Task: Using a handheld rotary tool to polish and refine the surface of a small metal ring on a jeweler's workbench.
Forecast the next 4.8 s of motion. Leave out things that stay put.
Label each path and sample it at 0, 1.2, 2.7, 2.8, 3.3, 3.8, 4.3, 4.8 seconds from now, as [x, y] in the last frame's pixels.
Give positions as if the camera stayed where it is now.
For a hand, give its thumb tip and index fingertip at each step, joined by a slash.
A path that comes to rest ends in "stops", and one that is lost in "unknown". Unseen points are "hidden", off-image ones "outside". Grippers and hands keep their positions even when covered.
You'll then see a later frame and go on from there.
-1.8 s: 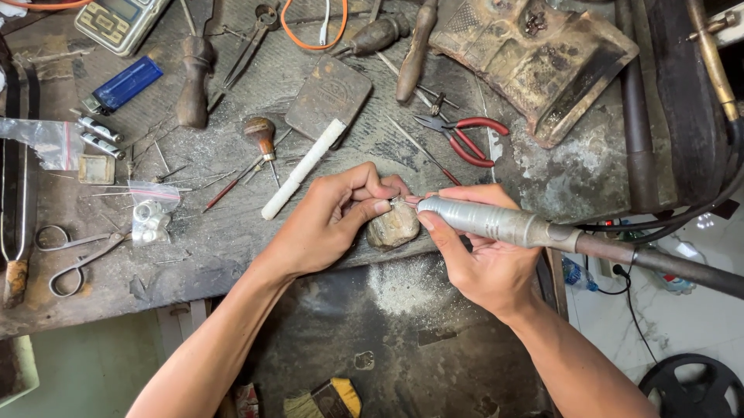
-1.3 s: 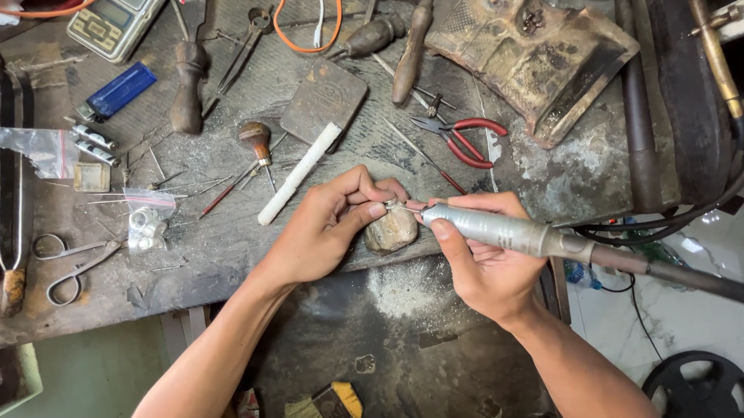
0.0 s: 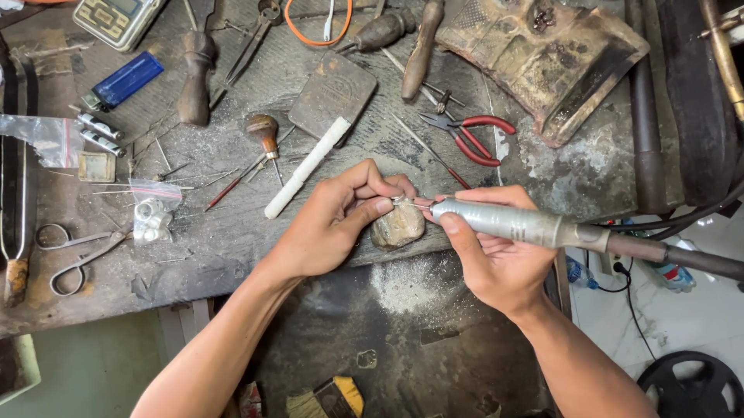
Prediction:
silver rotary tool handpiece: [511, 224] [515, 206] [517, 220] [515, 221] [512, 217] [506, 217] [503, 219] [509, 221]
right hand: [442, 219]/[461, 197] [464, 205]/[479, 180] [463, 219]/[480, 198] [462, 222]/[481, 201] [452, 217]/[472, 196] [437, 219]/[449, 193] [433, 221]/[446, 192] [441, 218]/[455, 196]

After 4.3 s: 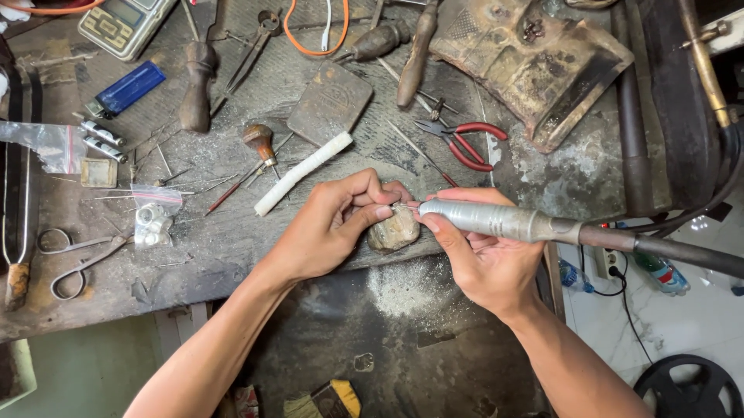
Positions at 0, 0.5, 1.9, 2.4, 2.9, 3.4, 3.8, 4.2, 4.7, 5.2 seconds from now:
silver rotary tool handpiece: [494, 221] [500, 222] [491, 227] [502, 228] [507, 227] [513, 217] [514, 218] [511, 222] [505, 228] [500, 227]
small silver ring: [395, 207] [396, 205] [397, 205] [395, 204] [389, 189] [391, 190] [393, 196] [397, 197] [399, 202] [399, 204]
left hand: [390, 205]/[373, 213] [391, 203]/[371, 214] [390, 206]/[370, 211] [390, 203]/[384, 210] [386, 193]/[393, 181] [384, 186]/[391, 183] [387, 190]/[401, 183] [395, 205]/[394, 185] [389, 206]/[399, 197] [393, 206]/[381, 211]
right hand: [427, 223]/[440, 195] [435, 220]/[448, 199] [425, 222]/[438, 199] [434, 224]/[445, 203] [442, 220]/[452, 199] [457, 214]/[463, 191] [464, 211]/[469, 192] [451, 221]/[469, 199] [443, 226]/[463, 206] [437, 226]/[460, 204]

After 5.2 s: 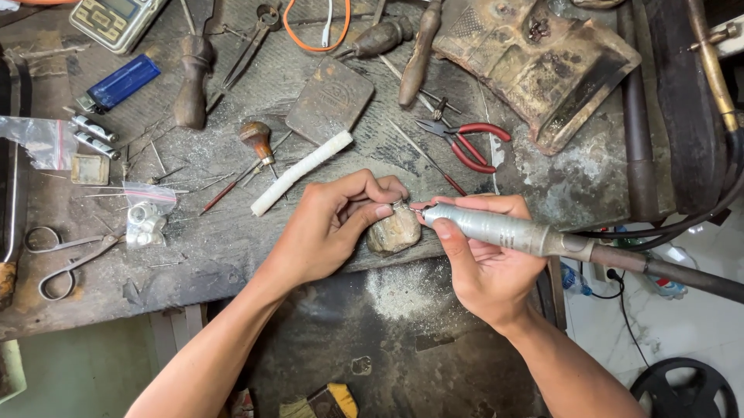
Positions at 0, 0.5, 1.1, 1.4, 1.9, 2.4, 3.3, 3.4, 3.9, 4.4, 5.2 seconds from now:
silver rotary tool handpiece: [500, 230] [493, 231] [498, 231] [506, 234] [497, 232] [495, 233] [505, 236] [512, 240] [517, 245] [518, 243] [521, 238]
small silver ring: [398, 204] [397, 207] [400, 210] [397, 206] [397, 208] [397, 208] [396, 205] [396, 206] [394, 200] [387, 189] [384, 186]
left hand: [391, 207]/[379, 212] [387, 207]/[376, 215] [389, 209]/[378, 217] [389, 202]/[385, 213] [388, 207]/[379, 214] [386, 207]/[379, 212] [389, 204]/[388, 215] [388, 206]/[387, 213] [389, 209]/[400, 191] [381, 193]/[384, 179] [374, 186]/[383, 177]
right hand: [436, 228]/[460, 206] [422, 229]/[445, 205] [426, 228]/[443, 204] [438, 225]/[454, 205] [428, 226]/[448, 205] [423, 227]/[440, 203] [435, 229]/[454, 207] [443, 230]/[462, 207] [456, 234]/[471, 213] [458, 236]/[477, 212] [463, 230]/[479, 206]

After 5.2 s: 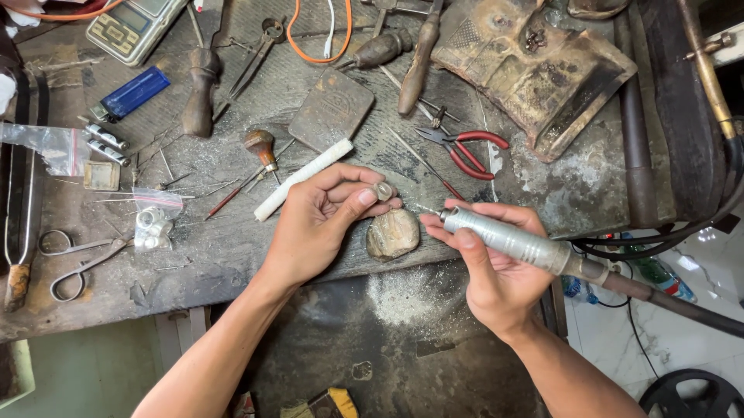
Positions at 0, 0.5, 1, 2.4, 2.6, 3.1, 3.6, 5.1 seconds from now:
silver rotary tool handpiece: [516, 243] [530, 226] [511, 229] [498, 236] stops
small silver ring: [382, 192] [387, 199] [393, 209] stops
left hand: [372, 192]/[381, 183] [379, 202]/[390, 187] [387, 215]/[399, 199] [388, 215]/[379, 220] stops
right hand: [459, 235]/[475, 211] [491, 224]/[519, 194] [460, 230]/[472, 211] [443, 234]/[464, 216] [444, 233]/[465, 215] [440, 233]/[460, 213] [433, 236]/[450, 212] [438, 232]/[458, 212]

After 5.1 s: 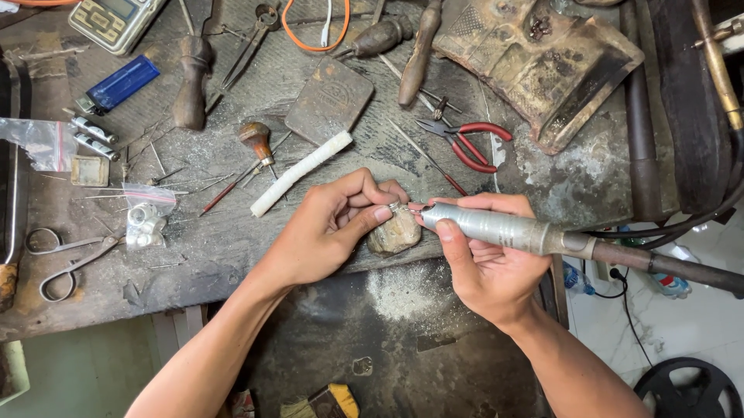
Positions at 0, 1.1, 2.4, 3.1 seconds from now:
silver rotary tool handpiece: [500, 229] [494, 224] [492, 225] [512, 218]
right hand: [439, 226]/[460, 206] [429, 224]/[444, 200] [425, 226]/[439, 198] [447, 214]/[461, 189]

